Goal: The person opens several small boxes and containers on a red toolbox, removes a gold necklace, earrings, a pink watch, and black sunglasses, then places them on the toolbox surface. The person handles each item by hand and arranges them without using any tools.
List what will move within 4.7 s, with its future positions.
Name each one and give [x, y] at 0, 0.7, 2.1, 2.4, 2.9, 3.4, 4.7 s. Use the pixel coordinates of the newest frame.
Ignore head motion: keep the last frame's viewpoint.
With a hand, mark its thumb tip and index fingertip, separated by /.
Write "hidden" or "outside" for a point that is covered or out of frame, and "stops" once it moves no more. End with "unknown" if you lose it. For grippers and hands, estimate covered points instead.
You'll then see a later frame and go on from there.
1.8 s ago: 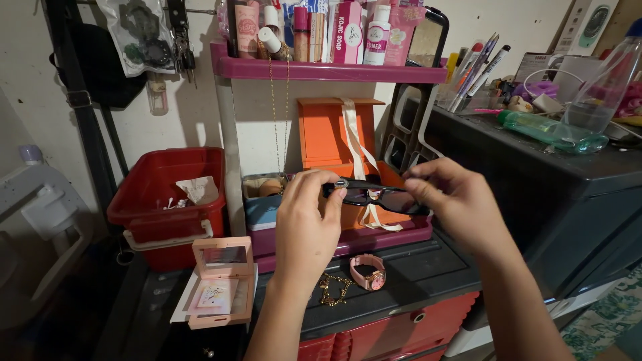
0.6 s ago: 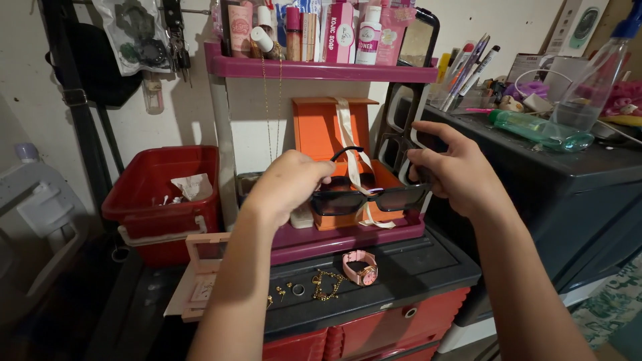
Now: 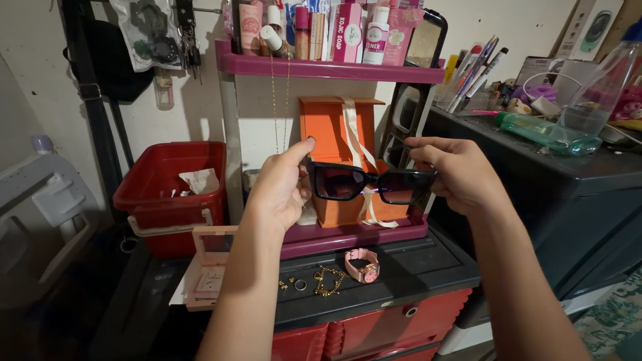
black sunglasses: [371, 183] [365, 168] [332, 127] [338, 128] [349, 140] [357, 146] [351, 150]
black cleaning cloth: hidden hidden [361, 158] [395, 159] [430, 152] [400, 142] [402, 156]
left hand: [307, 141]/[309, 154] [302, 175]/[312, 157] [270, 145]/[273, 131] [276, 149]/[284, 135] [289, 157]/[295, 146] [299, 160]/[304, 145] [286, 157]/[292, 141]
right hand: [417, 152]/[405, 143] [399, 127]/[383, 127] [387, 128]/[364, 132] [399, 136]/[406, 137] [435, 152]/[452, 133] [390, 168]/[391, 144] [412, 175]/[406, 148]

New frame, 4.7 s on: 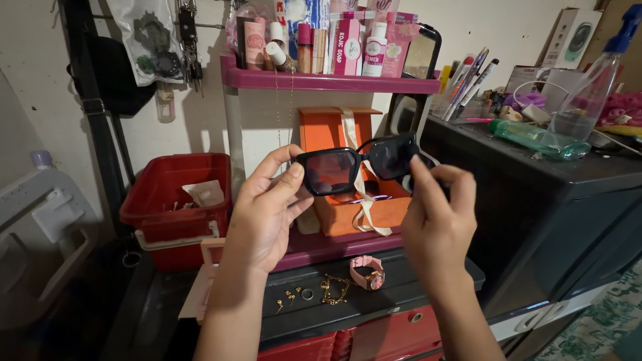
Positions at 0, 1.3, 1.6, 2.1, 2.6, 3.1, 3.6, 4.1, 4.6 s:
black sunglasses: [359, 160] [367, 167] [364, 167] [363, 163] [374, 160] [376, 166] stops
black cleaning cloth: [409, 165] [408, 155] [409, 161] [420, 162] [341, 191] [333, 189] [329, 175] [359, 170] [370, 158]
left hand: [296, 169]/[301, 153] [304, 173]/[311, 159] [301, 172]/[308, 158] [298, 168]/[305, 154] [309, 169]/[316, 155] [308, 168]/[315, 155] [305, 166]/[314, 155] [309, 166]/[317, 154] [308, 172]/[318, 162]
right hand: [419, 183]/[413, 158] [406, 179]/[404, 153] [413, 178]/[407, 155] [423, 176]/[416, 147] [344, 220]/[328, 182] [337, 224]/[322, 185] [339, 206]/[326, 171] [355, 205]/[350, 166] [362, 194]/[358, 152]

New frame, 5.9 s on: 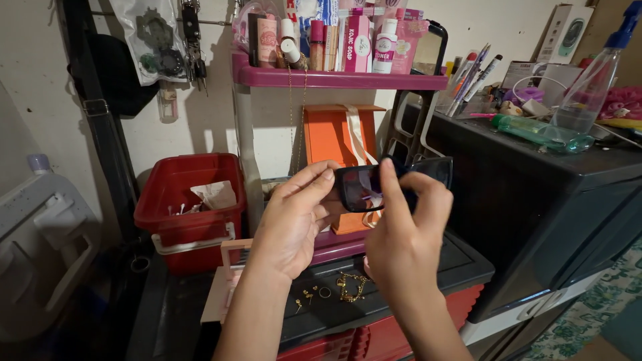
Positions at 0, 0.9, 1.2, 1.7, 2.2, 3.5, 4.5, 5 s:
black sunglasses: [395, 176] [379, 176] [383, 184] [397, 178] [418, 147] [377, 169] [369, 172] [372, 176]
black cleaning cloth: [399, 175] [454, 181] [441, 227] [431, 200] hidden [423, 175] [414, 181] [412, 192]
left hand: [325, 176]/[337, 170] [303, 169]/[317, 162] [306, 172]/[319, 165] [320, 171]/[312, 152] [409, 176]/[394, 170] [337, 180]/[331, 160] [325, 182]/[325, 158] [322, 172]/[321, 148]
right hand: [392, 210]/[386, 163] [463, 187]/[465, 159] [458, 191]/[438, 193] [427, 196]/[434, 189] [373, 211]/[384, 194] [426, 202]/[413, 168] [416, 208]/[399, 172] [411, 211]/[394, 190]

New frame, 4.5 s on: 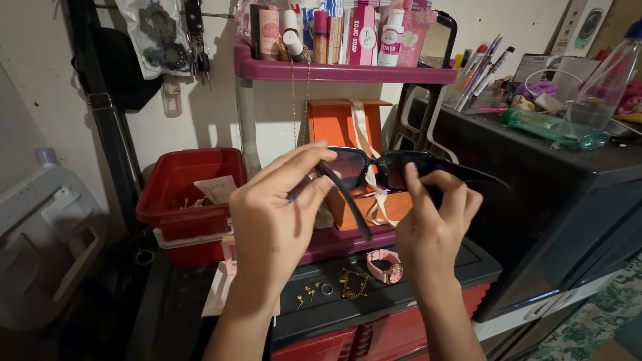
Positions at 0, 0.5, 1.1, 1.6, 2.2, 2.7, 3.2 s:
black sunglasses: [373, 166] [376, 170] [385, 175] [382, 173] [390, 179] [385, 168] [386, 170]
black cleaning cloth: [421, 176] [419, 188] [421, 177] [437, 178] [363, 185] [356, 177] [358, 181]
left hand: [327, 177]/[327, 151] [324, 166]/[324, 141] [349, 185]/[341, 157] [345, 185]/[335, 160] [345, 186]/[340, 162] [341, 179]/[333, 157] [344, 180]/[336, 160]
right hand: [423, 204]/[406, 167] [418, 207]/[399, 185] [422, 204]/[407, 164] [431, 200]/[420, 165] [358, 219]/[349, 185] [338, 202]/[338, 174] [341, 204]/[337, 176]

